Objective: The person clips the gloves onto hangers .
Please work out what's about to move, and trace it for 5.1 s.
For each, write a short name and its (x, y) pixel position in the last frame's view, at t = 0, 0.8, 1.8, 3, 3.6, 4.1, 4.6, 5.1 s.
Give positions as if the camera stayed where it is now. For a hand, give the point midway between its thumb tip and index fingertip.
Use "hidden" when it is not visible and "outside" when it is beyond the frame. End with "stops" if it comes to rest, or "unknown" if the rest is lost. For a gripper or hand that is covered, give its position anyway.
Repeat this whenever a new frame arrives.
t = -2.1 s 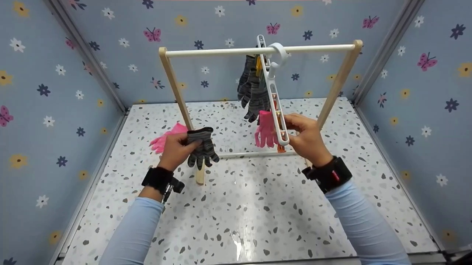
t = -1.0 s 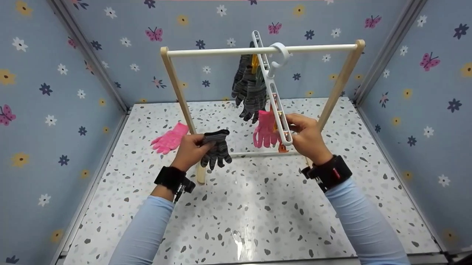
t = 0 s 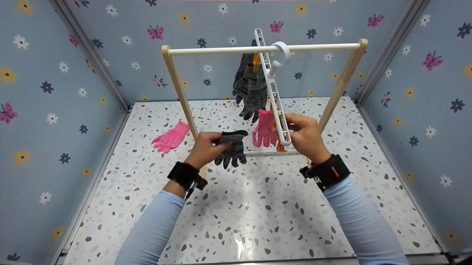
grey knit glove: (233, 148) (241, 148) (252, 150) (261, 149) (263, 149) stops
left hand: (225, 141) (234, 140) (242, 143) (252, 140) (257, 139) (257, 141) (257, 143) (257, 146)

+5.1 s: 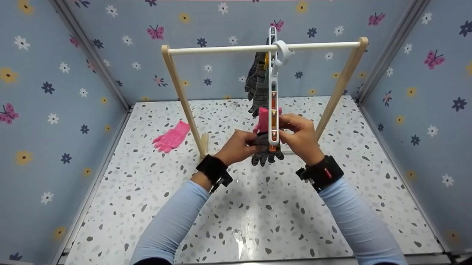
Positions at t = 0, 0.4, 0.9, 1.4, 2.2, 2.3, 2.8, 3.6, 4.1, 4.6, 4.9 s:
grey knit glove: (265, 148) (266, 149) (265, 147) (262, 148) (258, 148) (257, 147) (256, 146) (259, 144) stops
left hand: (257, 145) (258, 143) (257, 141) (258, 141) (255, 140) (255, 140) (250, 136) (231, 132) (218, 132) (207, 134) (202, 135)
right hand: (268, 120) (271, 121) (273, 127) (268, 136) (255, 141) (255, 142) (256, 142) (259, 142) stops

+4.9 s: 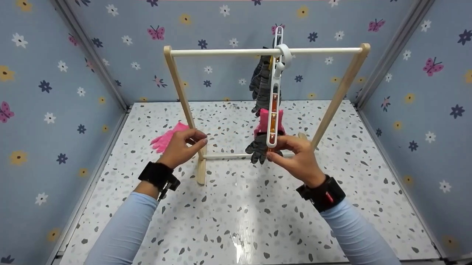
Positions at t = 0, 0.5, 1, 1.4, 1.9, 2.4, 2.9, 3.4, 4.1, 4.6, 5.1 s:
left hand: (202, 137) (189, 137) (179, 133) (175, 132) (174, 131) (174, 130) (173, 133) (168, 138) (169, 144) (168, 153) (161, 159)

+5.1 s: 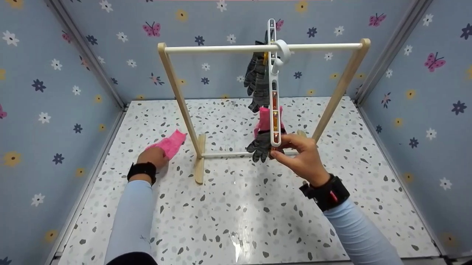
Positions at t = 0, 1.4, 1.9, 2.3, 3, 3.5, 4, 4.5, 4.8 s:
pink glove: (168, 146) (167, 152) (165, 153) (163, 154) (165, 149) (164, 143) (165, 141) (167, 138) (169, 136)
left hand: (159, 158) (170, 151) (167, 152) (164, 154) (163, 148) (159, 142) (159, 135) (161, 129) (162, 126)

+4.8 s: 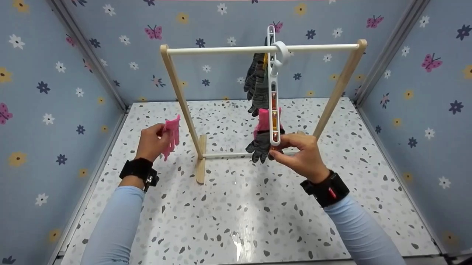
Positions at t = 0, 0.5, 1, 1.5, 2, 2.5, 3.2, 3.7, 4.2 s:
pink glove: (171, 136) (173, 136) (174, 137) (178, 139) (183, 142) (192, 145) (204, 147) (216, 150) (225, 153)
left hand: (164, 127) (163, 127) (164, 129) (169, 131) (176, 133) (183, 137) (196, 140) (206, 144) (217, 146)

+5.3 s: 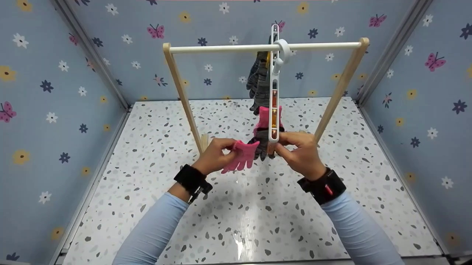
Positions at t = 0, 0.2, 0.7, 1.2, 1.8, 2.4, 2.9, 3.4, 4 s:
pink glove: (243, 155) (245, 155) (252, 157) (257, 159) (259, 159) (259, 158) (258, 158) (254, 154) hidden
left hand: (235, 148) (237, 149) (245, 149) (252, 150) (254, 149) (253, 149) (252, 148) (246, 145) unknown
right hand: (266, 139) (265, 138) (262, 137) (262, 137) (263, 137) (260, 140) (259, 139) (275, 133) unknown

